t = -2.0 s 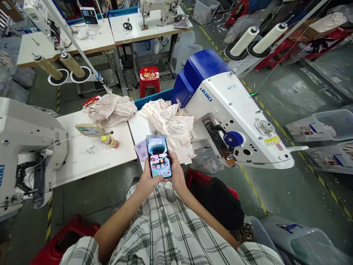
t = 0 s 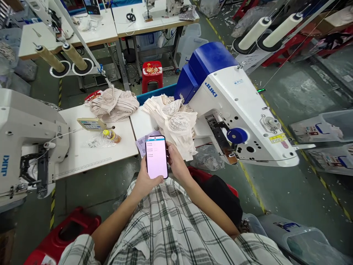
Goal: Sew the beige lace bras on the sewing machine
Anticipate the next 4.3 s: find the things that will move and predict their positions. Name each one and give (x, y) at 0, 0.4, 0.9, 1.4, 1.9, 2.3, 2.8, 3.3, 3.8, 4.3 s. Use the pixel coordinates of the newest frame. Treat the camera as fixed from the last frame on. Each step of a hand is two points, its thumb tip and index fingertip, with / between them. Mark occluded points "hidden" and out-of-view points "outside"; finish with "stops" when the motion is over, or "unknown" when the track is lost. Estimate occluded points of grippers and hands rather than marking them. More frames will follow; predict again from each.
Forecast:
black smartphone: (156, 158) (155, 157) (150, 161) (144, 167) (144, 165) (144, 163) (145, 161) (148, 162) (149, 163) (150, 165)
left hand: (164, 175)/(150, 154) (161, 176)/(150, 154) (150, 174)/(145, 157) (142, 180)/(138, 162) (142, 179)/(140, 161) (145, 178)/(139, 159) (144, 177)/(140, 159) (145, 174)/(142, 158) (143, 172)/(143, 159) (145, 173)/(145, 160)
right hand: (169, 146)/(162, 141) (162, 147)/(160, 141) (154, 149)/(154, 142) (147, 158)/(145, 144) (147, 157)/(146, 143) (145, 161)/(147, 141) (149, 159)/(148, 141) (153, 162)/(152, 141) (157, 164)/(153, 142) (160, 166)/(156, 144)

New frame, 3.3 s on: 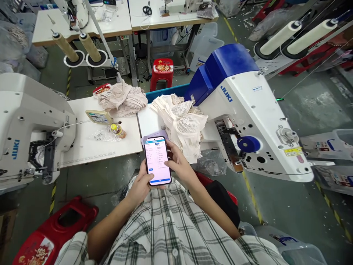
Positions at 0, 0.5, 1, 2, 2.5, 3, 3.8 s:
right hand: (165, 161)/(164, 140) (168, 164)/(165, 141) (170, 166)/(168, 143) (174, 166)/(172, 143) (171, 165)/(169, 142) stops

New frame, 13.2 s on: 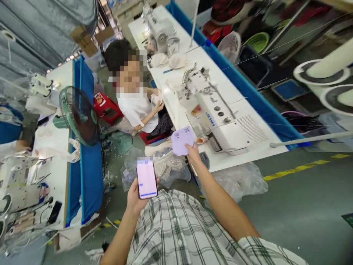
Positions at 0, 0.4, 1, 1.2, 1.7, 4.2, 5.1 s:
black smartphone: (147, 180) (153, 143) (164, 139) (164, 139) (166, 139) (159, 163) (170, 186)
purple QR code card: (184, 141) (176, 145) (164, 153) (163, 152) (164, 153) (155, 152) (163, 176)
left hand: (138, 179)/(149, 173) (148, 138)/(159, 141) (162, 134)/(171, 140) (163, 134)/(172, 140) (164, 135)/(170, 140) (156, 153)/(167, 163) (164, 178)/(174, 182)

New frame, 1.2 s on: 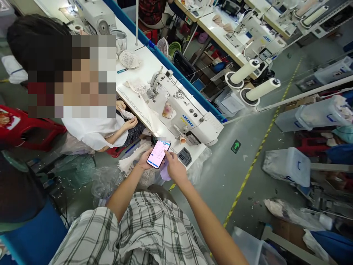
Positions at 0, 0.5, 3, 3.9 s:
black smartphone: (158, 154) (161, 154) (177, 189) (199, 208)
purple QR code card: (165, 170) (167, 170) (162, 176) (187, 202)
left hand: (154, 149)/(166, 152) (154, 149)/(166, 154) (173, 180)/(186, 186) (193, 205)/(200, 201)
right hand: (171, 163)/(166, 152) (172, 163)/(168, 151) (188, 187)/(180, 182) (207, 201)/(195, 196)

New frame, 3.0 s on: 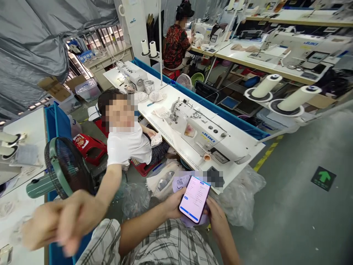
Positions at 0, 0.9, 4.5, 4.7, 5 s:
black smartphone: (195, 199) (222, 226) hidden hidden outside
purple QR code card: (181, 185) (206, 215) hidden hidden outside
left hand: (188, 187)/(204, 196) (212, 217)/(223, 218) unknown
right hand: (207, 199)/(200, 195) (232, 220)/(219, 215) unknown

